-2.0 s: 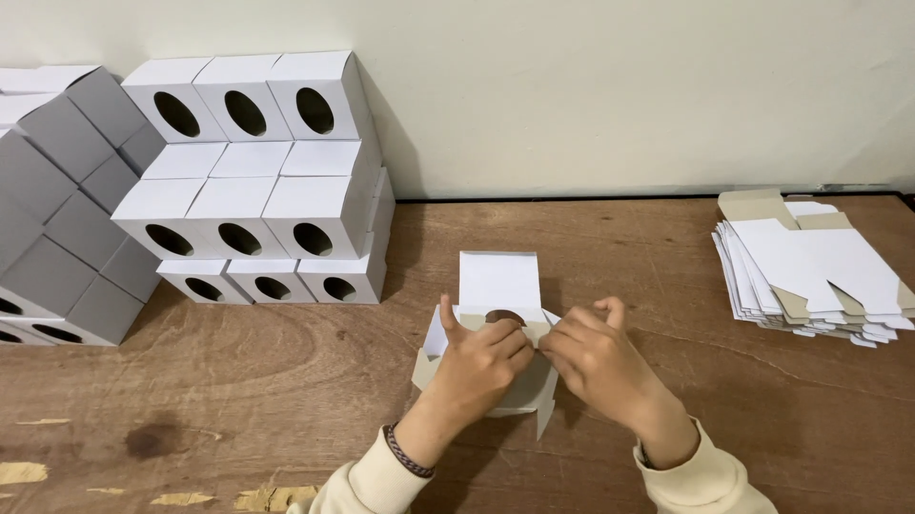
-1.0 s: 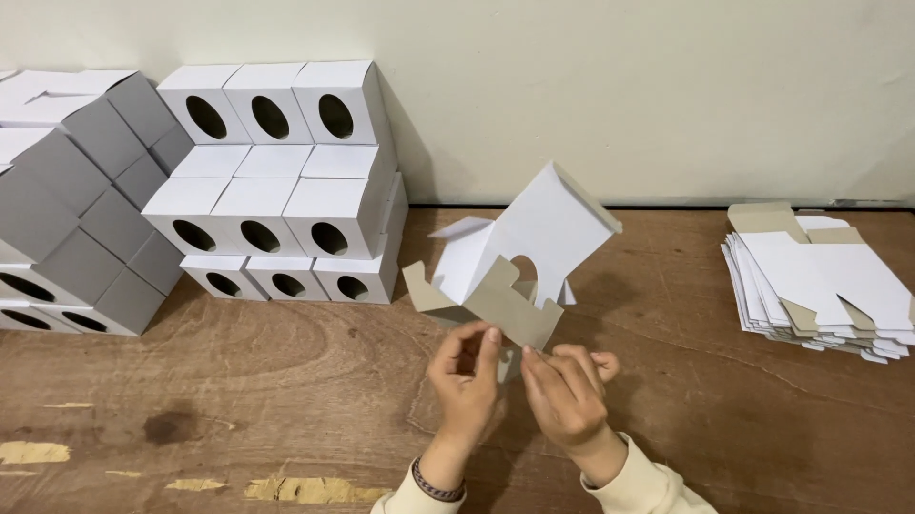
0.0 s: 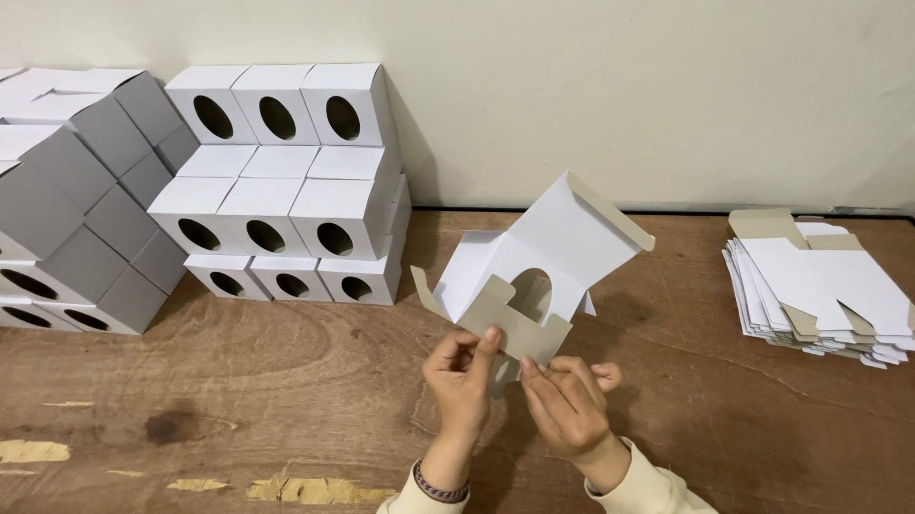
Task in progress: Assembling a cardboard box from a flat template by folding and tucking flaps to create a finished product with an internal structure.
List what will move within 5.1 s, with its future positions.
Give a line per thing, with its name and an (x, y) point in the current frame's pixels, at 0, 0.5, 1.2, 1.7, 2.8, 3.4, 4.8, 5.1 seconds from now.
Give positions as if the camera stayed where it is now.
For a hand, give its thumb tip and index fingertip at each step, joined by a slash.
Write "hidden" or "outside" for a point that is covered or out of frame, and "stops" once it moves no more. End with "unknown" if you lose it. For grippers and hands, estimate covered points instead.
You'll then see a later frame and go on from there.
white cardboard box with oval window: (515, 290) (514, 293) (513, 287) (521, 286) (528, 293) (546, 362) (567, 392) (557, 378)
left hand: (498, 336)/(494, 350) (459, 329)/(470, 338) (477, 328)/(488, 361) (512, 343)/(519, 351) (473, 327)/(476, 327) (546, 363)/(512, 300) (535, 348)/(533, 372) (537, 347)/(533, 377)
right hand: (528, 363)/(523, 363) (526, 364)/(522, 368) (534, 358)/(533, 363) (544, 364)/(538, 367) (516, 381)/(521, 340) (612, 335)/(591, 319) (569, 357)/(567, 351) (574, 354)/(566, 362)

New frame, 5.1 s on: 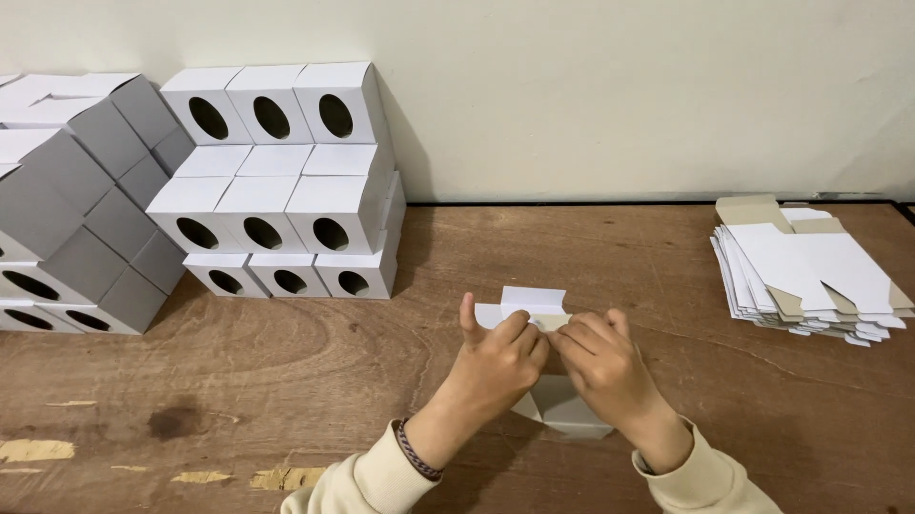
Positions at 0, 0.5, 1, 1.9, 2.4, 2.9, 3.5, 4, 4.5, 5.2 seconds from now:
white cardboard box with oval window: (548, 360) (530, 343) (525, 327) (538, 320) (534, 325) (531, 324) (540, 335) (538, 326) (535, 367) (545, 384)
left hand: (527, 331)/(524, 361) (525, 323)/(524, 346) (514, 316)/(515, 337) (513, 326)/(507, 340) (516, 322)/(516, 327) (515, 330)/(522, 346) (517, 332)/(516, 322) (518, 322)/(504, 274) (482, 348)/(529, 342) (533, 368)/(540, 355)
right hand: (563, 336)/(555, 345) (574, 335)/(554, 336) (571, 329)/(557, 332) (572, 327)/(563, 345) (567, 332)/(558, 348) (560, 329)/(565, 355) (562, 341)/(560, 357) (587, 318)/(625, 284) (592, 334)/(575, 319) (596, 361)/(571, 331)

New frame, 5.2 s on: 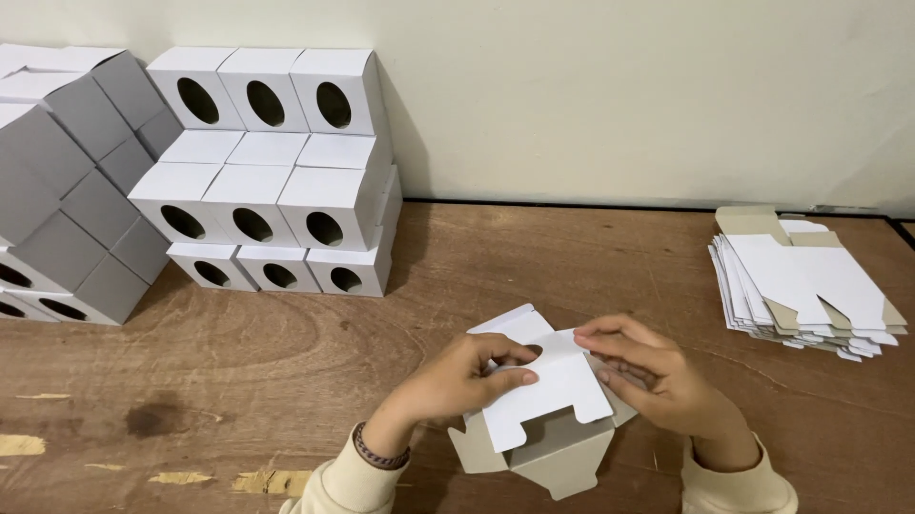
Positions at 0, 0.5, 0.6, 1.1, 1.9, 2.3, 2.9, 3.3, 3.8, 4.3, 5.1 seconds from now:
white cardboard box with oval window: (546, 397) (540, 363) (548, 364) (582, 370) (549, 367) (546, 384) (546, 394) (554, 397) (565, 395) (576, 378) (566, 378)
left hand: (535, 380)/(542, 365) (534, 371)/(523, 376) (533, 368)/(524, 372) (569, 364)/(549, 309) (545, 366)/(525, 315) (531, 371)/(518, 320) (540, 384)/(529, 335) (548, 396)/(540, 348) (554, 407)/(536, 351) (573, 413)/(556, 365) (568, 413)/(569, 397)
right hand: (600, 374)/(576, 343) (595, 366)/(602, 327) (601, 356)/(630, 293) (619, 351)/(636, 331) (576, 395)/(568, 382) (584, 405)/(571, 386) (584, 412)/(573, 392) (583, 422)/(594, 399) (613, 423)/(619, 374) (623, 397)/(624, 380) (612, 381)/(609, 369)

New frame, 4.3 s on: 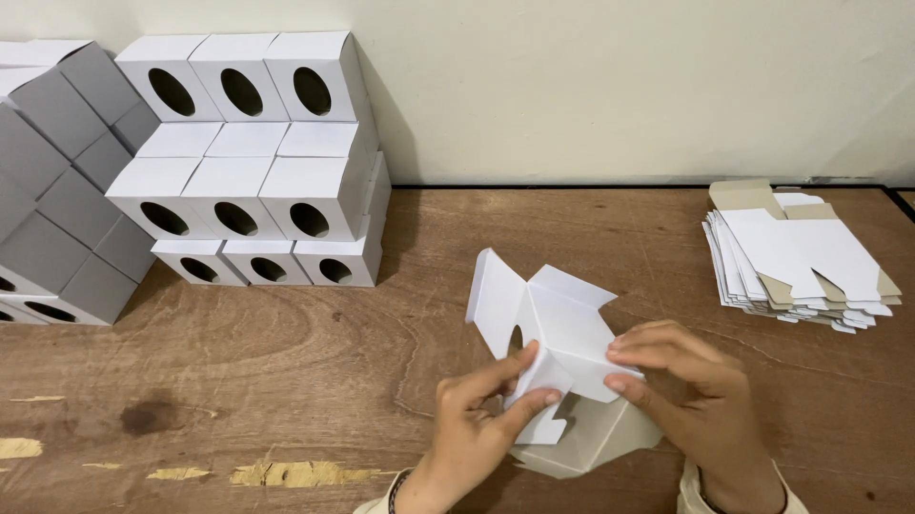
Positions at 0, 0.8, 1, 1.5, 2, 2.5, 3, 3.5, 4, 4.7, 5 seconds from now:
white cardboard box with oval window: (560, 364) (550, 365) (551, 373) (554, 386) (557, 406) (517, 344) (505, 346) (502, 370) (499, 373) (509, 374) (507, 371)
left hand: (558, 400)/(540, 352) (552, 400)/(552, 384) (543, 407)/(551, 389) (531, 403)/(514, 407) (545, 404)/(527, 352) (486, 354)/(491, 337) (519, 401)/(518, 377) (503, 444)/(511, 397) (515, 459)/(505, 408) (498, 430)/(490, 385) (503, 426)/(494, 372)
right hand: (607, 382)/(608, 365) (597, 366)/(592, 355) (593, 393)/(591, 371) (584, 374)/(584, 370) (548, 351)/(544, 346) (557, 445)/(538, 436) (562, 403)/(556, 393) (530, 456)/(550, 390) (530, 458)/(537, 385) (558, 438)/(551, 425) (569, 423)/(551, 431)

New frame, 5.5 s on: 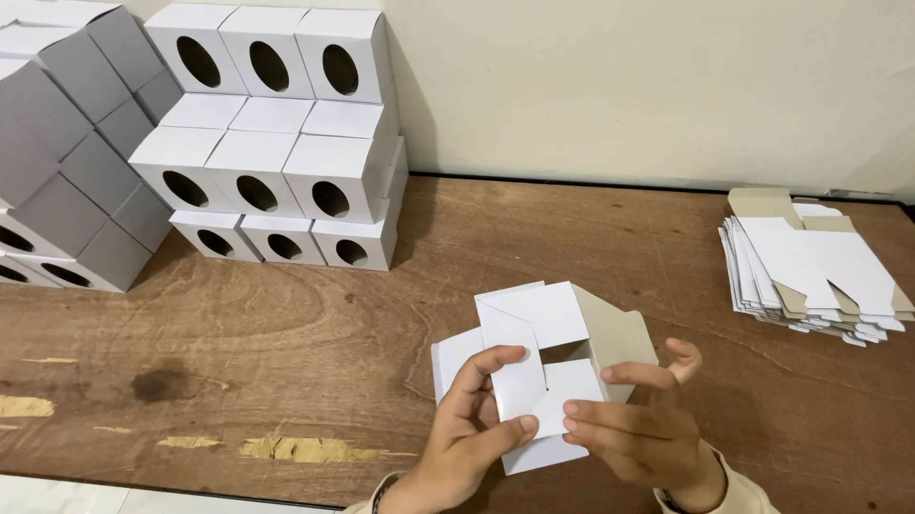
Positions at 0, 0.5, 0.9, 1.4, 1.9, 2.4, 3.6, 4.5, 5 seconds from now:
white cardboard box with oval window: (536, 368) (550, 372) (547, 362) (554, 351) (586, 303) (581, 290) (575, 270) (582, 278) (580, 286)
left hand: (533, 423)/(522, 356) (544, 427)/(535, 356) (534, 434)/(508, 364) (528, 369)/(531, 338) (580, 336)/(589, 317) (579, 320)/(579, 317) (576, 317)/(578, 301) (558, 304)/(557, 278) (566, 298)/(563, 278)
right hand: (578, 425)/(569, 434) (554, 441)/(553, 446) (663, 390)/(683, 315) (619, 378)/(657, 347) (633, 363)/(645, 311) (608, 328)/(635, 301) (615, 301)/(622, 266) (634, 290)/(631, 325) (613, 288)/(614, 320)

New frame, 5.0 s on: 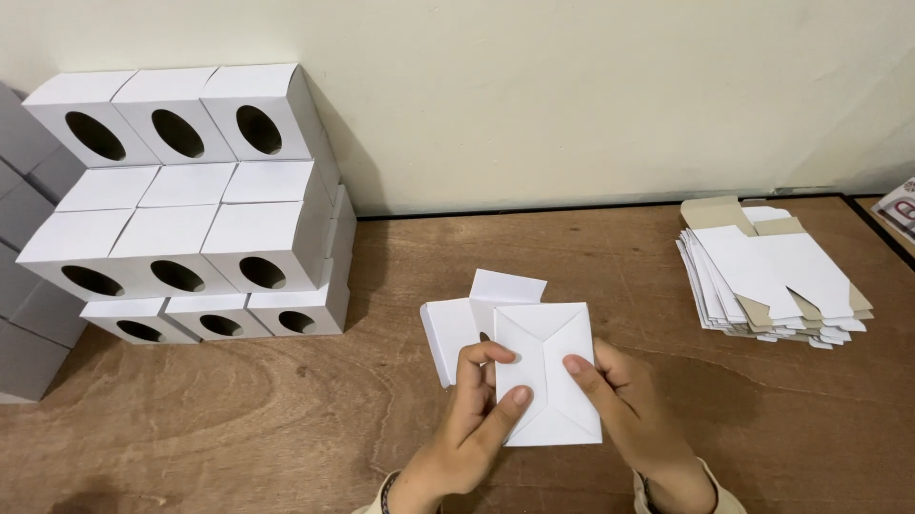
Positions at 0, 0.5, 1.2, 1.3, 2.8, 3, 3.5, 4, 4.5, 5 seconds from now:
white cardboard box with oval window: (536, 364) (547, 353) (558, 357) (551, 346) (562, 362) (547, 325) (501, 334) (537, 381) (550, 375) (557, 383)
left hand: (520, 390)/(514, 364) (533, 390)/(510, 371) (560, 403)/(531, 384) (552, 394)/(524, 380) (523, 428)/(511, 409) (495, 399)/(476, 343) (496, 399)/(454, 397) (523, 430)/(489, 358) (532, 435)/(501, 373) (538, 448)/(509, 374)
right hand: (572, 359)/(579, 392) (605, 360)/(610, 395) (623, 353)/(621, 373) (612, 355)/(609, 370) (640, 393)/(605, 298) (565, 406)/(654, 288) (558, 408)/(626, 311) (597, 365)/(618, 330) (608, 348)/(647, 390) (615, 345)/(607, 349)

